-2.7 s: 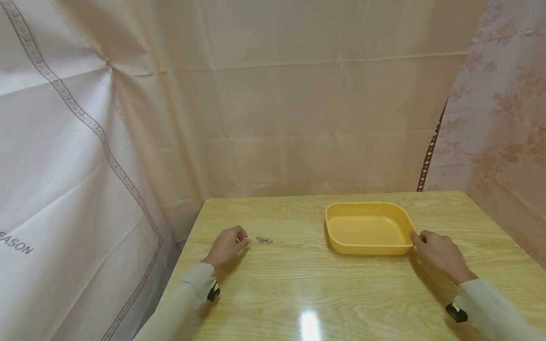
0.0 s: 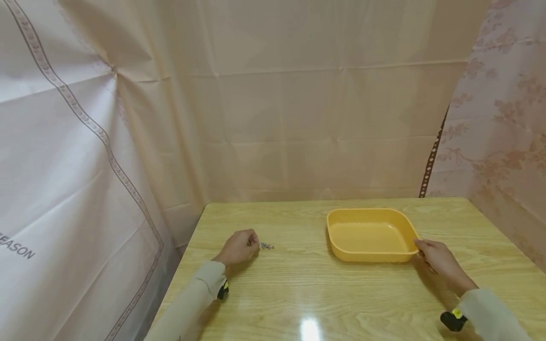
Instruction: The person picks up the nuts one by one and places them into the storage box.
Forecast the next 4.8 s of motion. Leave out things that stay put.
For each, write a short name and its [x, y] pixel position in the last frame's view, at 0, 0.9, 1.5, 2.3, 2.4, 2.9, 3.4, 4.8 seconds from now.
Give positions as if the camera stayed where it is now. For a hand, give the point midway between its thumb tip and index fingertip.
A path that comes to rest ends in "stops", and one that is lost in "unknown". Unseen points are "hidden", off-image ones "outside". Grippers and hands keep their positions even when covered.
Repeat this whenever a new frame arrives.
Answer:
small metal nut: [258, 245] [265, 244] [272, 241] [283, 237] [286, 237] [296, 237] [305, 239] [326, 238]
left hand: [259, 245] [266, 241] [273, 240] [286, 237] [287, 236] [297, 237] [307, 238] [326, 238]

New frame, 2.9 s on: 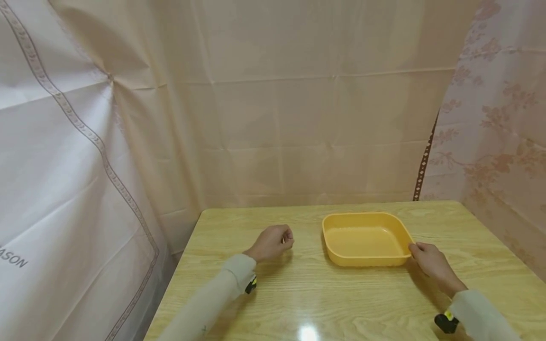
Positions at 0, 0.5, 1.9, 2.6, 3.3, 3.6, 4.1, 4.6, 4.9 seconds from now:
small metal nut: [292, 242] [301, 243] [322, 242] [328, 242] [375, 253] stops
left hand: [293, 241] [303, 243] [322, 242] [329, 242] [330, 243] [330, 243] [326, 242] [304, 240] [290, 240]

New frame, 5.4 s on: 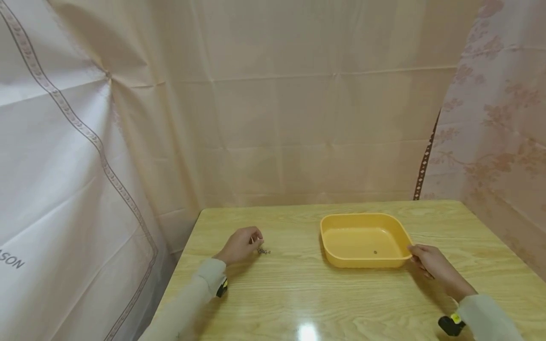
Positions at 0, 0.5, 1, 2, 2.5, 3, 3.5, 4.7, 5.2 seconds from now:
left hand: [264, 241] [257, 247] [257, 251] [259, 253] [258, 252] [257, 252] [256, 250] [262, 246] [265, 246]

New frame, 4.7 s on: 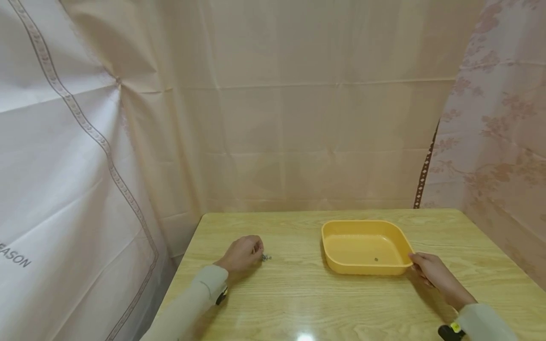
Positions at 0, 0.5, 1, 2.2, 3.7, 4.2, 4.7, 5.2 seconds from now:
small metal nut: [262, 252] [266, 250] [267, 249] [273, 249] [282, 249] [286, 249] [290, 247] [293, 246]
left hand: [264, 250] [267, 250] [269, 249] [276, 248] [284, 249] [287, 248] [291, 247] [295, 246]

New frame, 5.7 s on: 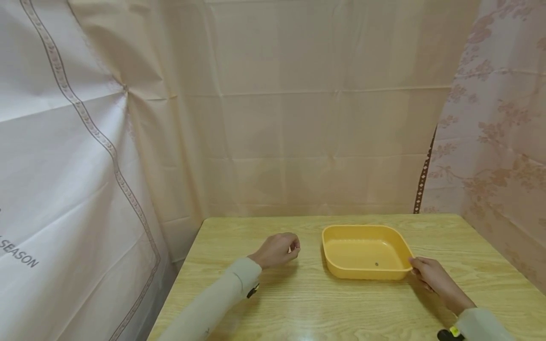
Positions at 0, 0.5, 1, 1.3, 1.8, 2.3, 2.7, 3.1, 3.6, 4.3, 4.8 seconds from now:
small metal nut: [298, 250] [305, 249] [310, 251] [313, 251] [319, 251] [323, 252] [325, 253] [329, 254] [330, 254] [360, 266] hidden
left hand: [299, 250] [306, 249] [311, 248] [314, 250] [319, 251] [323, 252] [326, 253] [329, 255] [330, 255] [330, 256] [320, 255]

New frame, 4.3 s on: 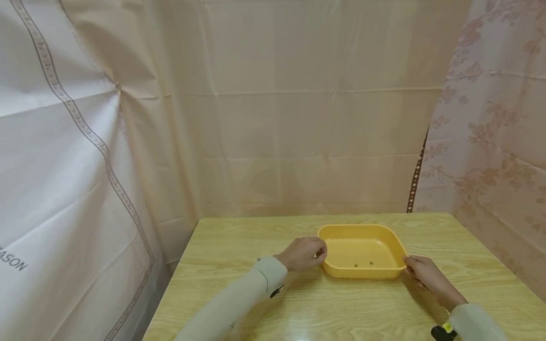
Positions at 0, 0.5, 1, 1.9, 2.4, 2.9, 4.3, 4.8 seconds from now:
left hand: [326, 255] [316, 255] [295, 256] [265, 262] [261, 264] [258, 266] [254, 263] [255, 263]

